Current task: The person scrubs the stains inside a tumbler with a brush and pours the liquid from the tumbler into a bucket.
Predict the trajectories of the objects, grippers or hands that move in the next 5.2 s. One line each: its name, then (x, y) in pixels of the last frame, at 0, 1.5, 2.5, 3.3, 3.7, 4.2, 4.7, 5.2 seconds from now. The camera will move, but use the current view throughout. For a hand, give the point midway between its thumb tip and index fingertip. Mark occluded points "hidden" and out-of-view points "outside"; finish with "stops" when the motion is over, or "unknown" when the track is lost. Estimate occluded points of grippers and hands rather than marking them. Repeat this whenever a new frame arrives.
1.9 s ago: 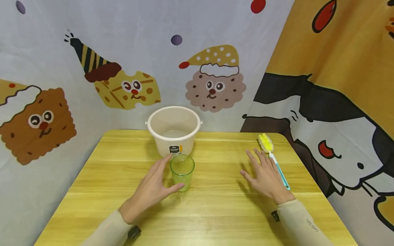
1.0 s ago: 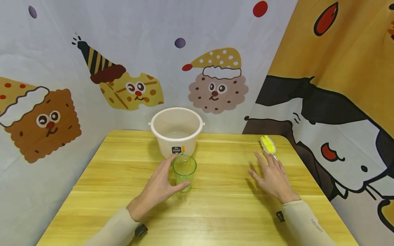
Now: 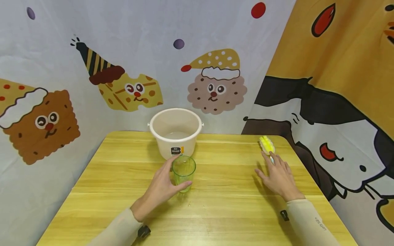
yellow sponge brush with blue handle: (272, 159) (272, 159) (273, 160) (272, 160) (273, 159) (274, 157) (269, 157) (264, 159)
right hand: (260, 161) (270, 162) (275, 165) (276, 167) (280, 166) (281, 164) (277, 164) (271, 165)

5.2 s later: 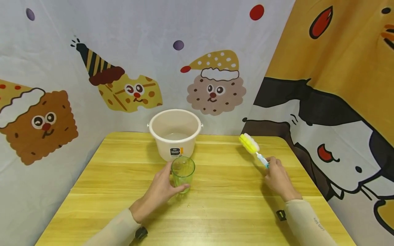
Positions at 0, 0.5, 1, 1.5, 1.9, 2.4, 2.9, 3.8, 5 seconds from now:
yellow sponge brush with blue handle: (262, 159) (259, 159) (258, 159) (254, 160) (252, 159) (248, 159) (246, 159) (241, 159) (233, 160)
right hand: (270, 166) (266, 165) (263, 164) (261, 164) (257, 163) (254, 162) (251, 162) (247, 163) (240, 164)

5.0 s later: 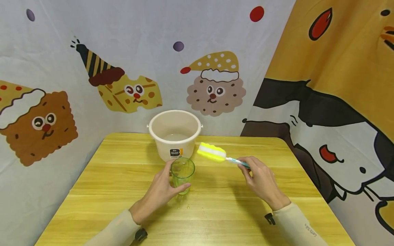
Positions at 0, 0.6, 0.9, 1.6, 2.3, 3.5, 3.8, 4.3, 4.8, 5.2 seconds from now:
yellow sponge brush with blue handle: (233, 161) (230, 161) (229, 162) (225, 159) (222, 155) (210, 150) (206, 149) (196, 152) (190, 156) (189, 159)
right hand: (240, 165) (237, 166) (234, 165) (232, 160) (230, 155) (219, 145) (212, 144) (202, 146) (195, 150) (192, 154)

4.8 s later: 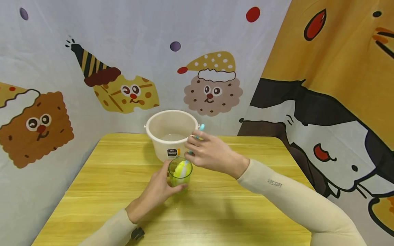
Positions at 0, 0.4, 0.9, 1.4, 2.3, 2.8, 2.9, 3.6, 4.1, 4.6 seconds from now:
right hand: (193, 150) (189, 154) (188, 156) (186, 158) (188, 160) (187, 161) (187, 161) (190, 157) (194, 151) (195, 149)

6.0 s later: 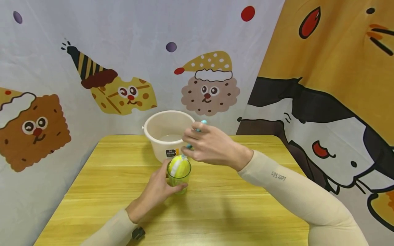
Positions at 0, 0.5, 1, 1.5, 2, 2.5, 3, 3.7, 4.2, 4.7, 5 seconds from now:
yellow sponge brush with blue handle: (187, 150) (186, 151) (185, 150) (187, 150) (187, 154) (184, 156) (182, 154) (184, 156) (183, 158) (180, 157) (181, 154)
right hand: (190, 144) (189, 145) (193, 142) (192, 144) (192, 146) (186, 151) (185, 149) (188, 151) (184, 155) (182, 153) (185, 150)

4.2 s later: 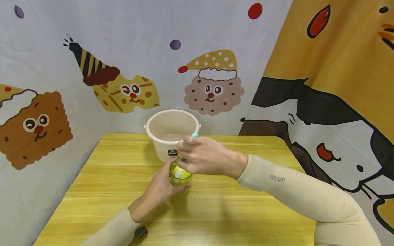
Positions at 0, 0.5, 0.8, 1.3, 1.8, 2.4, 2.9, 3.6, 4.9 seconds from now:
yellow sponge brush with blue handle: (185, 159) (183, 159) (184, 155) (189, 155) (193, 157) (190, 160) (191, 157) stops
right hand: (187, 156) (185, 154) (187, 151) (190, 153) (198, 153) (193, 154) (195, 152) (198, 151) (199, 154)

